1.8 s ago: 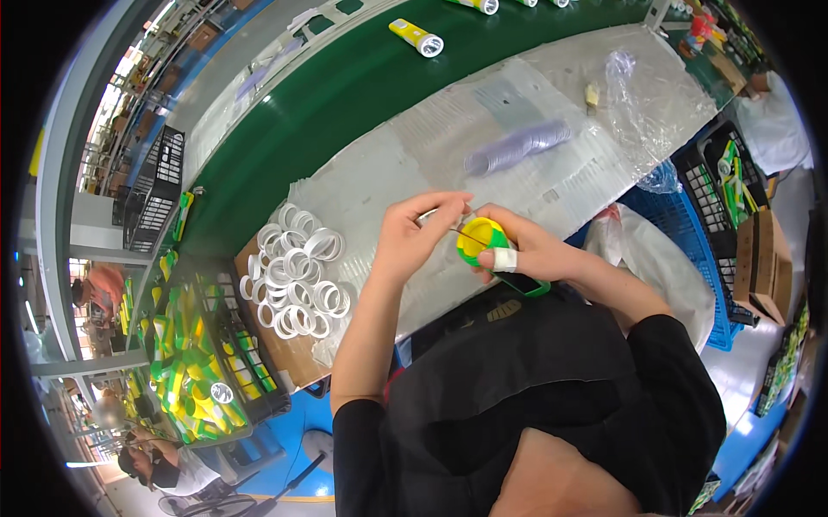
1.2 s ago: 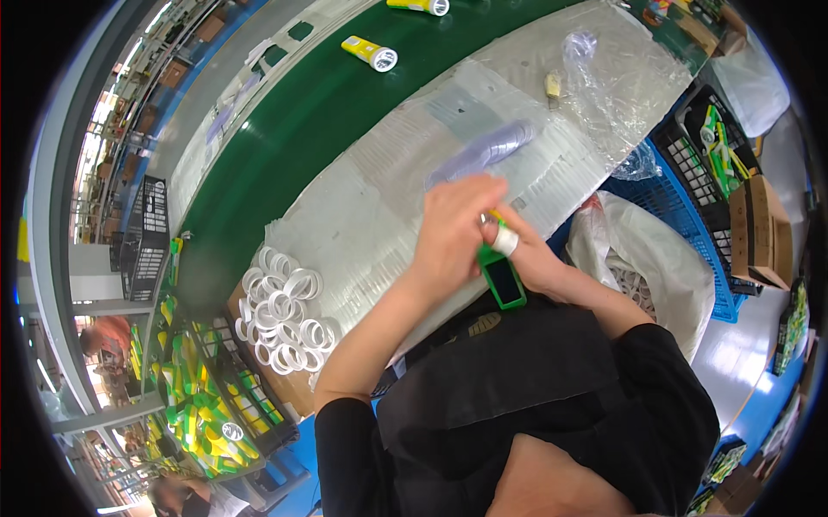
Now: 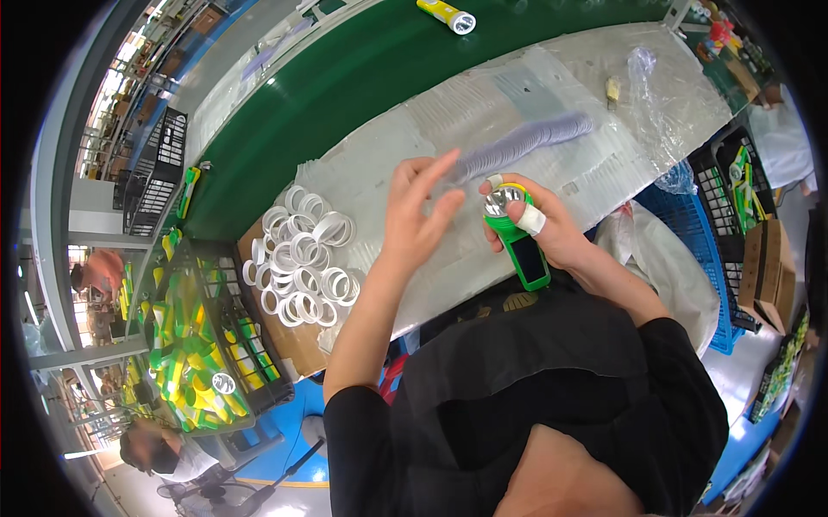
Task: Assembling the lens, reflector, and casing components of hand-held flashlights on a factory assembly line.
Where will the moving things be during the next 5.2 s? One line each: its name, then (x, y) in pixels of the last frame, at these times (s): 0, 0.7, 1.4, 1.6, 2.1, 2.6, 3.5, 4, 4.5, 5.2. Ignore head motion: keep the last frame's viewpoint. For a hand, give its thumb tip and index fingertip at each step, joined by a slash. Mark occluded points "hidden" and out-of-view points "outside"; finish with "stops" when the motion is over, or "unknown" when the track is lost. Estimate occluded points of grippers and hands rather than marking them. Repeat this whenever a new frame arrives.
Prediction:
green and yellow flashlight: (519, 240) (419, 283) (379, 211) (377, 210) (394, 216) (403, 205) (421, 204) stops
white plastic ring: (340, 286) (340, 286) (388, 229) (379, 227) (358, 193) (396, 155) (416, 143) (413, 143) (402, 150) (405, 148)
left hand: (463, 195)/(449, 156) (394, 243)/(401, 214) (388, 231)/(381, 220) (391, 239)/(379, 230) (396, 219)/(364, 190) (428, 198)/(399, 159) (445, 169)/(419, 146) (441, 168)/(410, 149) (441, 174)/(410, 152) (441, 177)/(414, 153)
right hand: (511, 197)/(482, 190) (398, 232)/(388, 227) (377, 193)/(370, 173) (374, 189)/(363, 170) (377, 203)/(358, 169) (427, 170)/(402, 131) (433, 168)/(437, 125) (434, 156)/(443, 105) (409, 165)/(421, 125) (420, 174)/(419, 130)

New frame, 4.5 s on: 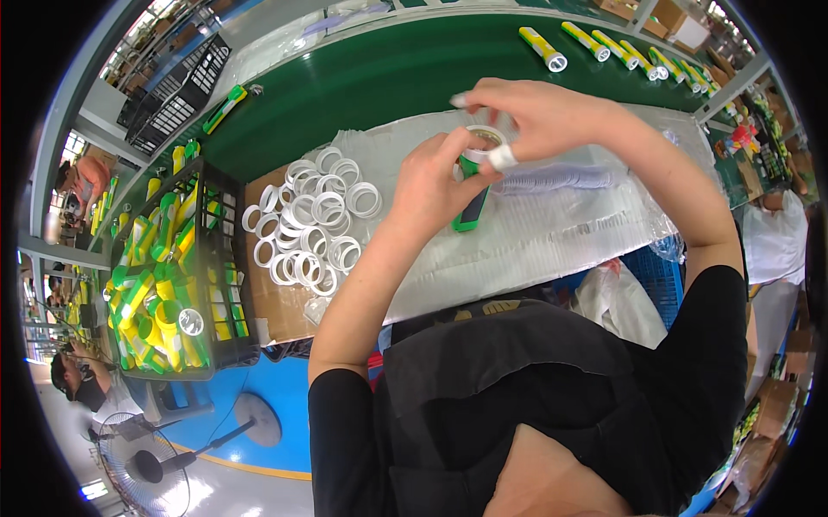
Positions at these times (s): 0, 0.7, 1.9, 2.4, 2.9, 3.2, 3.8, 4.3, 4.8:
green and yellow flashlight: (471, 194) (473, 198) (475, 195) (470, 179) (407, 127) (496, 36) (563, 44) stops
green and yellow flashlight: (164, 317) (164, 317) (164, 317) (164, 317) (164, 317) (164, 317) (295, 192) (487, 246) (516, 247)
white plastic ring: (483, 142) (485, 142) (483, 142) (486, 140) (428, 104) (528, 40) (578, 57) stops
left hand: (494, 178)/(479, 148) (492, 181)/(481, 151) (495, 172)/(480, 143) (502, 184)/(466, 108) (420, 157)/(402, 109) (173, 301)/(131, 280) (318, 196)/(270, 155) (495, 196)/(501, 191) (508, 206)/(522, 192)
right hand: (476, 159)/(493, 131) (482, 170)/(491, 134) (479, 165)/(500, 126) (494, 155)/(485, 128) (432, 93)/(421, 88) (523, 36)/(532, 31) (370, 200)/(351, 160) (474, 262)/(462, 211) (510, 208)/(494, 188)

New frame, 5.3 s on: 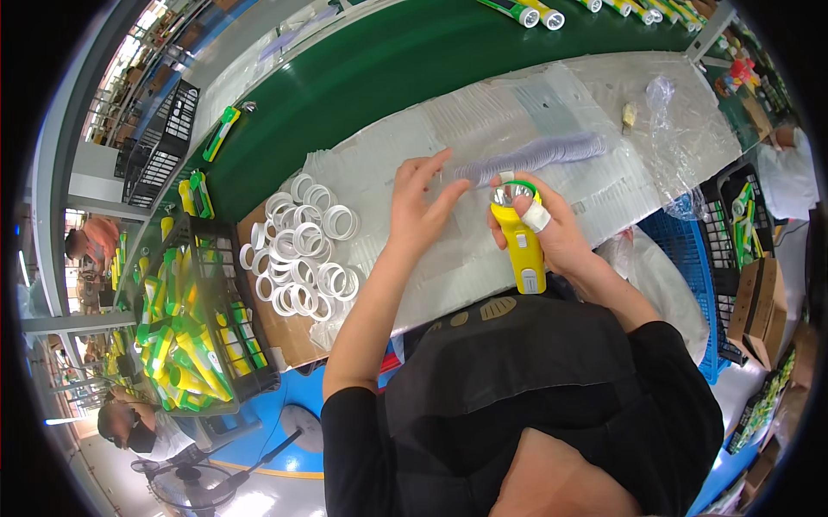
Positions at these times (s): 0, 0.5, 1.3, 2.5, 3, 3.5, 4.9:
green and yellow flashlight: (520, 238) (479, 280) (420, 205) (453, 207) (449, 211) (448, 209) (380, 220)
white plastic ring: (340, 282) (340, 282) (330, 185) (451, 166) (445, 163) (443, 167) (319, 208)
left hand: (465, 193)/(451, 157) (452, 249)/(463, 220) (350, 198)/(328, 171) (476, 198)/(456, 166) (469, 195)/(454, 167) (466, 192)/(433, 149) (329, 200)/(361, 154)
right hand: (522, 191)/(493, 181) (443, 251)/(429, 242) (398, 190)/(386, 170) (487, 176)/(467, 149) (458, 186)/(471, 146) (453, 185)/(451, 144) (406, 269)/(405, 243)

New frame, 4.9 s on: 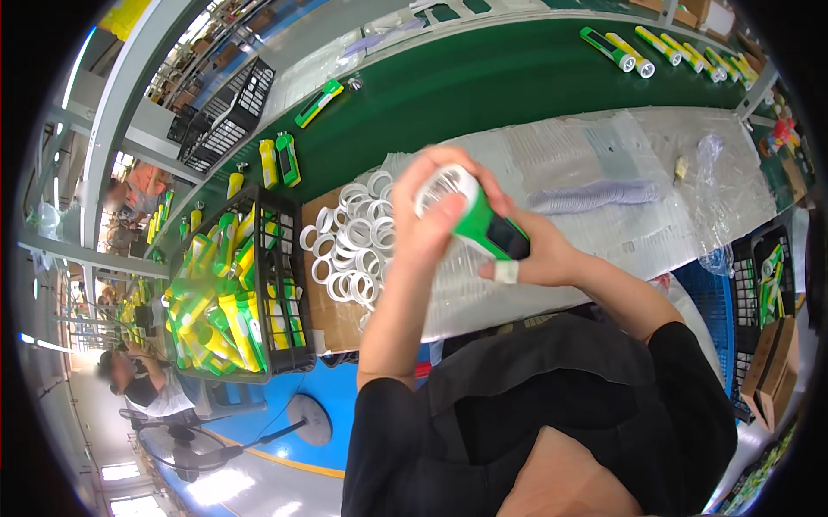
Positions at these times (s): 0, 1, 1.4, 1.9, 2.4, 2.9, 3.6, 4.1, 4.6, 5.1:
green and yellow flashlight: (479, 220) (522, 217) (528, 251) (523, 235) (527, 240) (523, 241) (503, 235) (522, 230) (533, 235) (533, 226)
white plastic ring: (445, 193) (507, 175) (512, 215) (514, 212) (519, 219) (519, 222) (495, 212) (508, 189) (528, 201) (518, 177)
left hand: (452, 189)/(471, 159) (492, 151)/(511, 142) (539, 232)/(540, 201) (526, 211)/(531, 187) (526, 212)/(537, 193) (520, 226)/(533, 196) (510, 219)/(508, 187) (488, 169)/(521, 161) (541, 232)/(530, 172) (532, 203)/(507, 163)
right hand: (485, 270)/(484, 248) (510, 247)/(499, 230) (514, 289)/(508, 267) (501, 257)/(498, 227) (507, 260)/(502, 235) (508, 276)/(497, 248) (493, 269)/(490, 234) (502, 253)/(499, 243) (518, 249)/(510, 222) (553, 206)/(511, 228)

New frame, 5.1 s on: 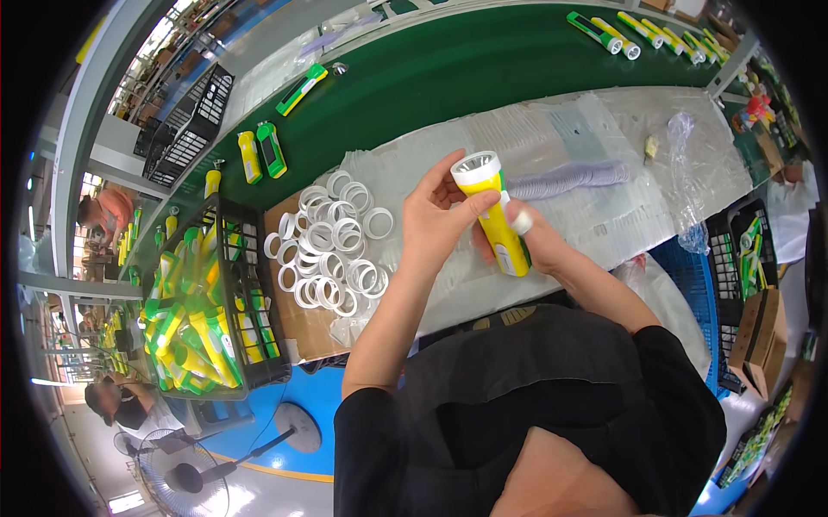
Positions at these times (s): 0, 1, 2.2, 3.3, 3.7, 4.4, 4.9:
green and yellow flashlight: (495, 217) (462, 218) (479, 251) (485, 221) (486, 261) (489, 302) (449, 252)
white plastic ring: (476, 168) (456, 208) (459, 220) (466, 181) (459, 215) (480, 291) (421, 222)
left hand: (492, 194)/(464, 154) (487, 200)/(469, 155) (498, 246)/(499, 171) (466, 192)/(442, 149) (503, 222)/(499, 170) (487, 335)/(519, 303) (423, 236)/(443, 214)
right hand: (514, 194)/(474, 220) (452, 240)/(451, 194) (484, 305)/(464, 292) (469, 230)/(462, 221) (473, 296)/(460, 277) (503, 350)/(475, 337) (450, 308)/(445, 297)

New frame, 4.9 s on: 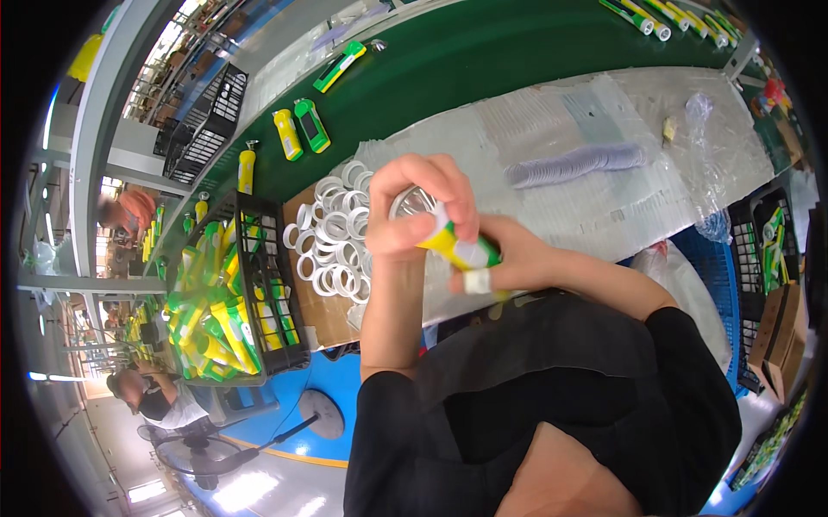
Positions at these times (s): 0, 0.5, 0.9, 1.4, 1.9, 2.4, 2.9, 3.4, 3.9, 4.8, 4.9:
green and yellow flashlight: (453, 240) (475, 282) (470, 283) (463, 219) (471, 224) (481, 210) (481, 213) (469, 207) (473, 236) (480, 259) (473, 248)
white plastic ring: (418, 212) (422, 245) (430, 253) (433, 163) (437, 183) (466, 195) (460, 197) (460, 200) (446, 211) (443, 219) (440, 203)
left hand: (420, 226)/(441, 203) (454, 263)/(479, 248) (442, 268)/(466, 252) (404, 158)/(444, 128) (449, 193)/(460, 132) (493, 197)/(440, 121) (476, 196)/(461, 137) (491, 207)/(469, 142) (468, 222)/(467, 139) (437, 232)/(470, 131) (416, 215)/(477, 132)
right hand: (457, 296)/(455, 286) (498, 328)/(477, 317) (493, 341)/(484, 319) (461, 258)/(455, 250) (467, 268)/(468, 256) (466, 232)/(467, 197) (466, 237)/(460, 201) (466, 235)/(457, 202) (458, 275)/(458, 233) (494, 314)/(487, 299) (513, 301)/(491, 301)

